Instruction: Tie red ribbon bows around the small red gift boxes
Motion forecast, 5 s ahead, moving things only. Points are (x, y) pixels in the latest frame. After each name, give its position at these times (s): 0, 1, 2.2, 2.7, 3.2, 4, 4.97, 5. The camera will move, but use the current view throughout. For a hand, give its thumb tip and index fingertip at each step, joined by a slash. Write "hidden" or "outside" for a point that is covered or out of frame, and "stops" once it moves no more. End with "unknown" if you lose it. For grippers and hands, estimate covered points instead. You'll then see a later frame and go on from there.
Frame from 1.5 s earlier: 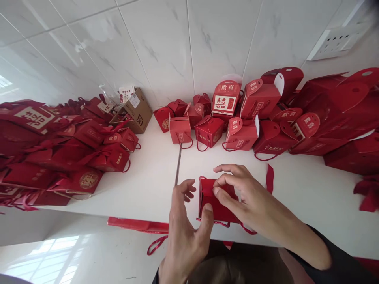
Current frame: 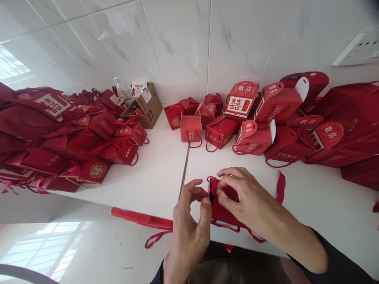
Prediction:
small red gift box with petal flaps: (224, 204) (231, 206) (239, 207) (243, 206) (243, 209) (241, 209) (234, 204) (234, 204)
red satin ribbon: (256, 235) (205, 192) (227, 191) (254, 194) (230, 188) (227, 198) (232, 200) (233, 200)
left hand: (202, 196)/(203, 184) (188, 182)/(191, 192) (228, 198)/(230, 204) (248, 199)/(249, 209) (236, 184)/(235, 214) (228, 190)/(240, 193) (198, 195)/(204, 197) (198, 194)/(204, 196)
right hand: (222, 187)/(221, 196) (224, 196)/(222, 177) (270, 194)/(275, 210) (263, 186)/(263, 191) (249, 185)/(235, 177) (236, 194)/(237, 199) (268, 190)/(263, 181) (269, 189)/(265, 185)

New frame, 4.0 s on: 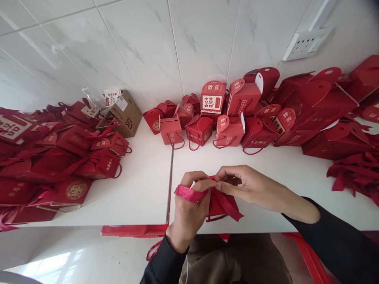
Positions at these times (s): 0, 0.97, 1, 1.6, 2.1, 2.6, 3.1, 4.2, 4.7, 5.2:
red satin ribbon: (207, 192) (215, 192) (215, 192) (215, 189) (221, 170) (217, 187) (215, 191) (213, 195) stops
left hand: (208, 184)/(217, 185) (182, 194)/(189, 195) (181, 194)/(189, 194) (188, 165)/(196, 162) (201, 136)/(210, 133) (176, 163)/(195, 162) (210, 213)/(201, 196) (181, 190)/(180, 202) (189, 196)/(195, 199) (206, 192)/(206, 186)
right hand: (213, 186)/(217, 191) (243, 177)/(241, 170) (243, 176)/(242, 173) (232, 159)/(228, 164) (225, 131)/(218, 138) (238, 148)/(230, 154) (232, 184)/(227, 183) (236, 186)/(231, 175) (239, 191)/(232, 188) (223, 189)/(225, 192)

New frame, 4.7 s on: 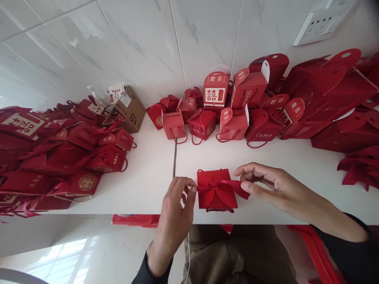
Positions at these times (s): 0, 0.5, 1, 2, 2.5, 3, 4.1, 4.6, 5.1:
small red gift box with petal flaps: (217, 190) (219, 194) (217, 195) (218, 192) (218, 193) (221, 195) (222, 198) (221, 197) (219, 196)
red satin ribbon: (216, 187) (215, 185) (209, 181) (213, 178) (214, 174) (215, 173) (211, 178) stops
left hand: (191, 187)/(197, 190) (206, 183)/(206, 178) (203, 168)/(202, 174) (205, 175)/(211, 175) (209, 169)/(212, 171) (218, 168)/(220, 178) (223, 178)/(223, 187) (221, 177)/(218, 168) (214, 175)/(221, 173)
right hand: (239, 182)/(234, 180) (223, 180)/(226, 183) (211, 178)/(210, 182) (221, 171)/(219, 171) (222, 168)/(220, 169) (217, 176)/(219, 180) (218, 171)/(213, 176) (219, 170)/(218, 176) (220, 177)/(220, 181)

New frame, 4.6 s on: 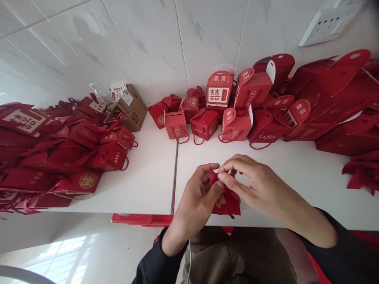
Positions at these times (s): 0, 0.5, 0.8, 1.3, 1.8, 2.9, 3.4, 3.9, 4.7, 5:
small red gift box with petal flaps: (225, 199) (222, 198) (222, 198) (223, 197) (222, 196) (220, 192) stops
red satin ribbon: (216, 178) (216, 180) (218, 181) (218, 180) (218, 184) (219, 187) (219, 188) (219, 178) (218, 190) (220, 192)
left hand: (225, 178)/(222, 169) (217, 177)/(225, 174) (221, 179)/(221, 178) (212, 185)/(220, 174) (209, 187)/(217, 186) (215, 212)/(228, 206) (228, 223)/(240, 215) (216, 181)/(217, 182) (194, 172)/(190, 172) (209, 203)/(204, 196)
right hand: (222, 172)/(221, 177) (224, 178)/(224, 183) (227, 185)/(223, 182) (223, 179)/(218, 172) (219, 182)/(219, 189) (219, 167)/(221, 172) (215, 164)/(215, 168) (230, 168)/(225, 161) (242, 209)/(251, 216) (220, 177)/(217, 173)

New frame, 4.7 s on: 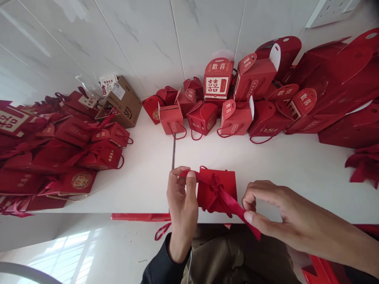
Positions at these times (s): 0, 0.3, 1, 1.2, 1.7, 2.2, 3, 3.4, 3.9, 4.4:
left hand: (191, 171)/(188, 171) (207, 203)/(202, 196) (223, 221)/(233, 223) (226, 224)/(236, 228) (204, 184)/(204, 173) (190, 168)/(190, 171) (203, 176)/(204, 181) (198, 178)/(199, 181) (196, 183)/(195, 179) (185, 199)/(186, 206)
right hand: (243, 210)/(252, 216) (219, 175)/(216, 171) (214, 166)/(215, 172) (211, 165)/(213, 171) (225, 187)/(231, 192) (241, 209)/(249, 217) (242, 194)/(239, 196) (243, 196)/(242, 200) (249, 195)/(239, 189) (253, 183)/(253, 183)

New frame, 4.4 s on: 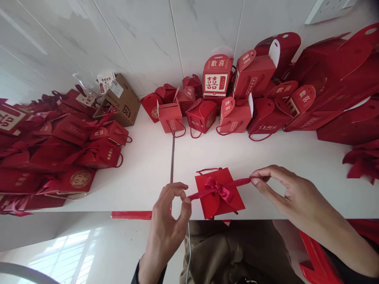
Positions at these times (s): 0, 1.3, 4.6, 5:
left hand: (184, 196)/(185, 203) (197, 186)/(197, 181) unknown
right hand: (253, 179)/(252, 179) (235, 179)/(225, 172) (370, 168)/(360, 168) outside

